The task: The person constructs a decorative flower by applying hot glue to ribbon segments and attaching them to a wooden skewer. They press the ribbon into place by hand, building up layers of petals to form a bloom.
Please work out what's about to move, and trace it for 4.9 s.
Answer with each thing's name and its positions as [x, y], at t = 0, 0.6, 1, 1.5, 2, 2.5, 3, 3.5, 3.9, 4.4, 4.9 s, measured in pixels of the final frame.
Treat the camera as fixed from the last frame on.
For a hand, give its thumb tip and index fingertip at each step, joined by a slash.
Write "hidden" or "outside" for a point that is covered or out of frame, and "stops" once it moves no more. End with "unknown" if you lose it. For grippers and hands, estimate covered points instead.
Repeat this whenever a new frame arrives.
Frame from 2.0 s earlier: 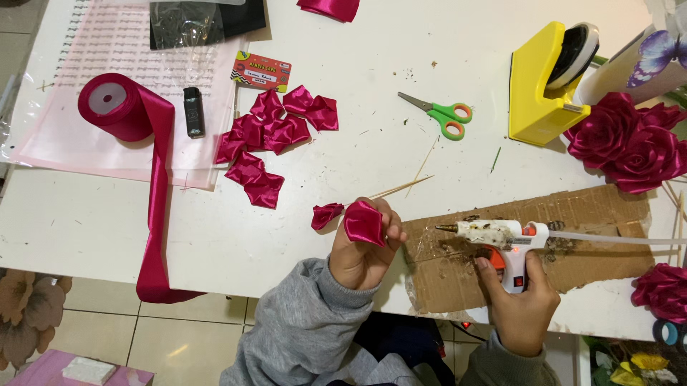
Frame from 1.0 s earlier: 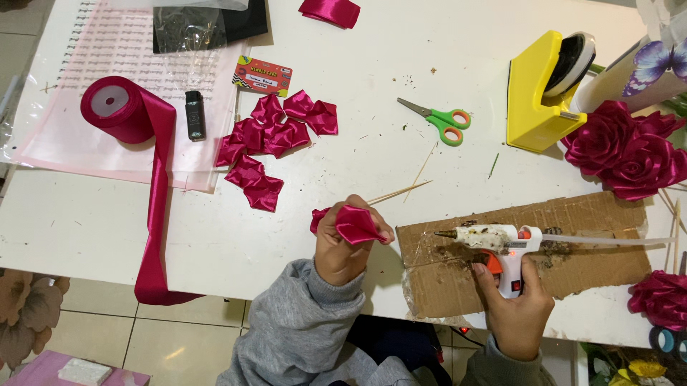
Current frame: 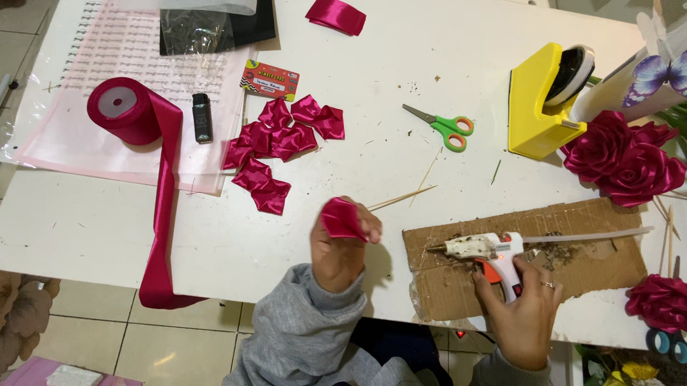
magenta satin ribbon petal: [342, 220] [206, 219] [267, 204] [376, 183] [387, 204] [395, 205] [391, 201] [387, 198] [390, 208] [387, 198] [385, 202]
ribbon rosebud on a wooden skewer: [329, 222] [329, 222] [368, 186] [439, 203] [435, 212] [437, 213] [432, 204] [477, 196] [443, 193] [430, 224] [422, 196]
left hand: [347, 233]/[357, 216] [219, 231]/[224, 220] [275, 210]/[267, 192] [375, 184]/[369, 173] [384, 200]/[380, 192] [385, 199]/[382, 199] [379, 195]/[375, 198] [375, 191]/[372, 194] [382, 198]/[379, 201] [380, 192]/[375, 193] [384, 199]/[380, 197]
right hand: [479, 278]/[514, 260] [361, 212]/[356, 207] [380, 190]/[380, 189] [399, 194]/[410, 198] [404, 203]/[412, 206] [409, 211]/[415, 208] [403, 204]/[411, 204] [415, 208]/[435, 203] [408, 205]/[407, 204] [398, 219]/[397, 210] [398, 202]/[406, 202]

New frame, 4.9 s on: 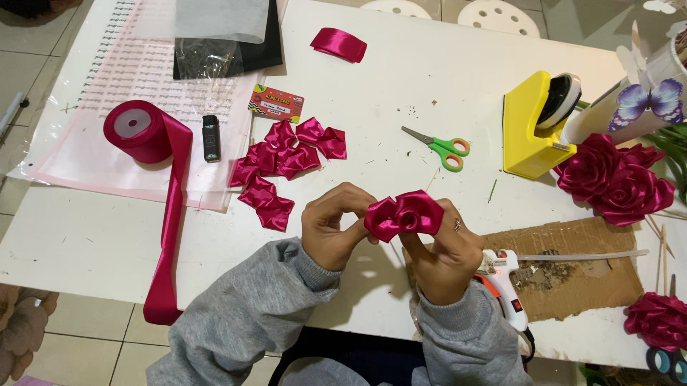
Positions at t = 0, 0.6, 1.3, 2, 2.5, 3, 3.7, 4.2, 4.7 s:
ribbon rosebud on a wooden skewer: [418, 213] [414, 214] [423, 212] [421, 228] [414, 234] [406, 236] [408, 223] [400, 227] [408, 232]
left hand: [382, 216]/[378, 214] [382, 219]/[378, 218] [381, 220]/[380, 216] [388, 229]/[385, 216] [388, 231]/[383, 222] [393, 234]/[387, 225] [388, 228]/[381, 221] [384, 225]/[379, 216] [386, 229]/[385, 218]
right hand: [395, 219]/[403, 219] [392, 215]/[399, 218] [396, 221]/[436, 204] [395, 224]/[409, 222] [403, 239]/[393, 244] [418, 249]/[405, 215] [414, 233]/[418, 222] [397, 235]/[409, 221] [395, 231]/[404, 225]

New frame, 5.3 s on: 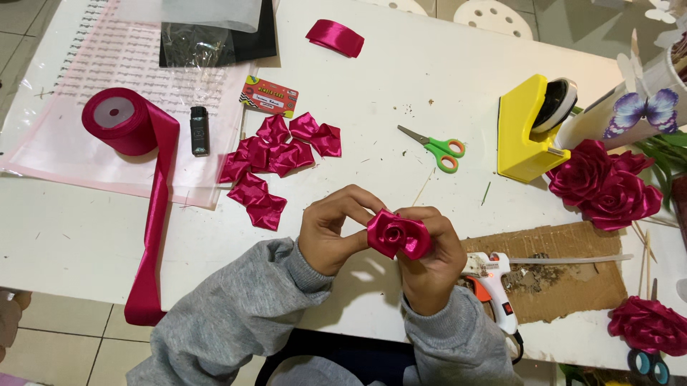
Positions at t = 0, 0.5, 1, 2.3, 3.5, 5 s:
magenta satin ribbon petal: [379, 232] [379, 239] [378, 240] [383, 253] [374, 251] [376, 235]
ribbon rosebud on a wooden skewer: [406, 236] [405, 247] [405, 248] [408, 257] [399, 258] [401, 242]
left hand: [388, 235]/[379, 227] [389, 242]/[383, 232] [385, 241]/[383, 232] [393, 253]/[391, 241] [387, 241]/[384, 238] [388, 234]/[388, 227]
right hand: [391, 238]/[407, 236] [393, 251]/[408, 239] [391, 251]/[412, 236] [391, 258]/[408, 249] [378, 261]/[399, 242] [390, 236]/[402, 235]

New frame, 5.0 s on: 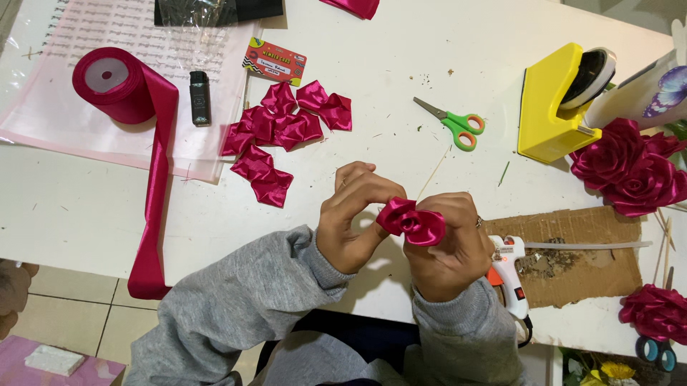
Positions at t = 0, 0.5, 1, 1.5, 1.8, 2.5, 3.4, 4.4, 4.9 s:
magenta satin ribbon petal: [392, 217] [405, 218] [413, 194] [407, 195] [415, 195] [400, 177] [380, 267] [401, 314] [402, 315]
ribbon rosebud on a wooden skewer: [422, 225] [434, 226] [442, 194] [436, 199] [444, 199] [434, 188] [357, 189] stops
left hand: [405, 215]/[405, 208] [409, 224]/[407, 206] [395, 206]/[398, 194] [399, 198]/[397, 196] [402, 201]/[404, 192] [398, 193]/[392, 185] [376, 261]/[385, 249] [397, 308]/[400, 295] [404, 321]/[403, 296]
right hand: [407, 218]/[418, 217] [417, 226]/[426, 217] [422, 208]/[428, 193] [421, 209]/[434, 195] [425, 216]/[434, 195] [397, 208]/[419, 182] [434, 285]/[456, 263] [505, 290]/[529, 282] [483, 285]/[519, 272]

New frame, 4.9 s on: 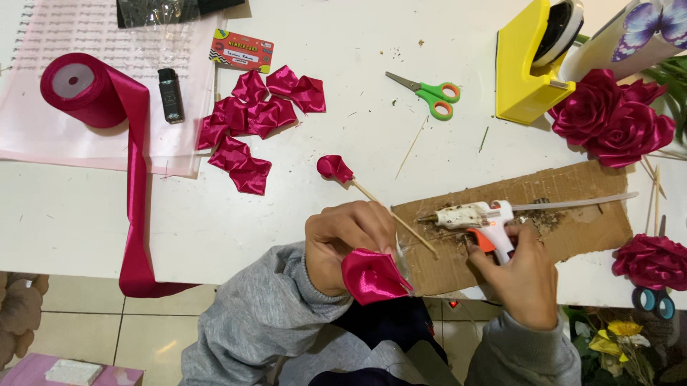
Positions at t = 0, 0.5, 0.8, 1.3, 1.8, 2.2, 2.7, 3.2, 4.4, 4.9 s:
white hot glue gun: [487, 219] [517, 220] [560, 251] [549, 302] [536, 298] [536, 293] [537, 286] [539, 277] [533, 276] [543, 272]
magenta satin ribbon petal: [374, 276] [363, 257] [371, 273] [383, 281] [393, 287] [398, 287] [401, 281] [402, 273] [404, 271] [398, 271]
left hand: [374, 280]/[374, 258] [376, 275]/[367, 236] [386, 272]/[377, 256] [388, 272]/[380, 261] [395, 279]/[389, 266] [398, 276]/[394, 267] [402, 268]/[397, 258] [402, 260]/[396, 253] [410, 262]/[402, 252] [404, 262]/[397, 252]
right hand: [473, 251]/[509, 235] [490, 250]/[519, 260] [517, 266]/[585, 237] [499, 279]/[568, 267] [485, 284]/[551, 271] [480, 280]/[555, 266] [510, 270]/[558, 260] [515, 266]/[555, 257] [504, 272]/[547, 258] [516, 263]/[544, 255]

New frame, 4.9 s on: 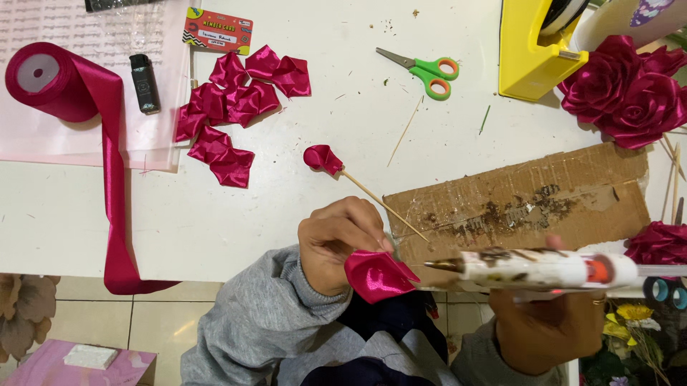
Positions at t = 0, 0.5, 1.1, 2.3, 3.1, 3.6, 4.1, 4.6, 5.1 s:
white hot glue gun: [542, 270] [558, 235] [497, 195] stops
magenta satin ribbon petal: [379, 276] [321, 243] [209, 199] [360, 217] [362, 209] [368, 182] [367, 186] [366, 205] [364, 204]
ribbon rosebud on a wooden skewer: [322, 160] [322, 160] [322, 160] [468, 220] [457, 214] [452, 169] [447, 197] [417, 207] [403, 205]
left hand: [385, 266]/[379, 254] [340, 255]/[326, 229] [231, 213]/[198, 184] [363, 216]/[352, 202] [362, 205]/[352, 197] [356, 190]/[345, 171] [354, 187]/[353, 176] [361, 200]/[358, 192] [356, 210]/[356, 192]
right hand: [514, 258]/[545, 249] [510, 250]/[566, 218] [380, 215]/[386, 199] [421, 211]/[459, 193] [471, 205]/[455, 178] [406, 201]/[417, 199] [403, 201]/[421, 196] [393, 218]/[409, 197] [390, 212]/[403, 200]

